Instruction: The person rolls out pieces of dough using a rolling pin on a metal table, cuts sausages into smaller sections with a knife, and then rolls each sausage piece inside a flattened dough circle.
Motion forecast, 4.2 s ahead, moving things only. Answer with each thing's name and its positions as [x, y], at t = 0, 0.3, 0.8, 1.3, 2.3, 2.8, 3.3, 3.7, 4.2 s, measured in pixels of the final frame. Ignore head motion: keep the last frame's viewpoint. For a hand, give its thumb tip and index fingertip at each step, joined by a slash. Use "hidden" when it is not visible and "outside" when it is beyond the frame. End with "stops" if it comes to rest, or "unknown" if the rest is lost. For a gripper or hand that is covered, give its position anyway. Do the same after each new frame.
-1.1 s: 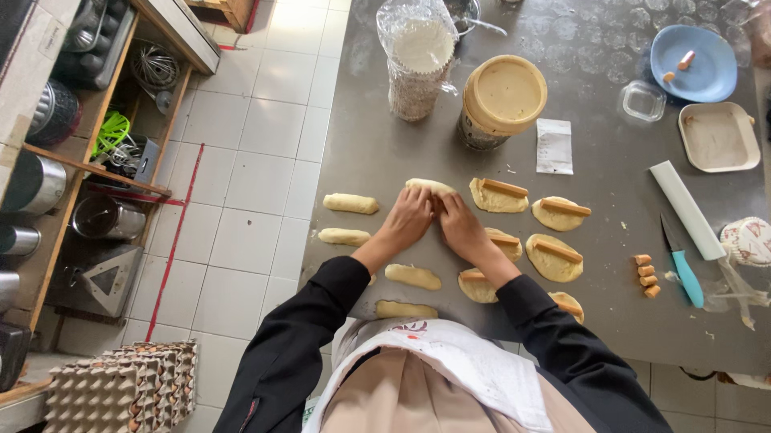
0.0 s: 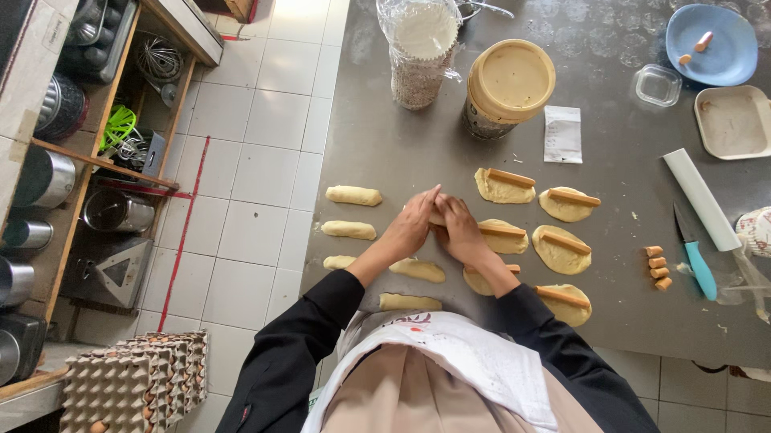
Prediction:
dough piece with sausage: [436, 218] [432, 223] [432, 221] [425, 218] stops
dough piece with sausage: [482, 280] [482, 280] [482, 280] [482, 280] [506, 281] [505, 287] [503, 298] [502, 307] [495, 320]
left hand: [425, 224]/[435, 188] [413, 230]/[419, 201] [418, 233]/[424, 209] [409, 221]/[412, 206] [472, 274]/[482, 258] [474, 295]/[480, 281] [492, 284]/[492, 259] [475, 308]/[476, 280] [466, 318]/[473, 283]
right hand: [439, 228]/[434, 198] [444, 237]/[444, 209] [455, 233]/[442, 209] [442, 225]/[439, 209] [504, 288]/[500, 265] [507, 293]/[502, 282] [493, 294]/[493, 268] [493, 312]/[492, 286] [494, 319]/[489, 294]

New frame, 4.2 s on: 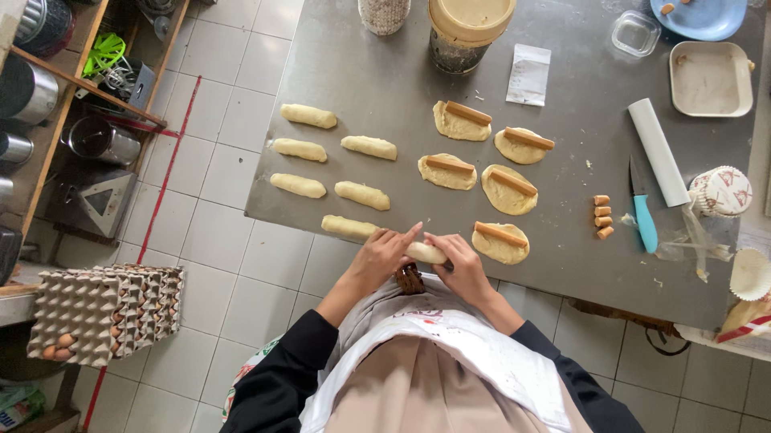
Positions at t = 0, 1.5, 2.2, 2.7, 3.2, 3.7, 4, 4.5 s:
dough piece with sausage: [500, 242] [508, 248] [505, 265] [526, 246] [518, 251] [509, 257] [506, 264] [506, 258]
left hand: [409, 259]/[416, 223] [486, 253]/[496, 242] [483, 268]/[504, 246] [497, 252]/[512, 228] [496, 259]/[516, 234] [485, 264]/[505, 241] [483, 265]/[498, 242] [484, 269]/[497, 244]
right hand: [434, 261]/[430, 233] [515, 260]/[512, 250] [506, 272]/[508, 253] [526, 264]/[551, 235] [510, 258]/[524, 233] [499, 267]/[514, 242] [503, 271]/[512, 252] [507, 269]/[515, 251]

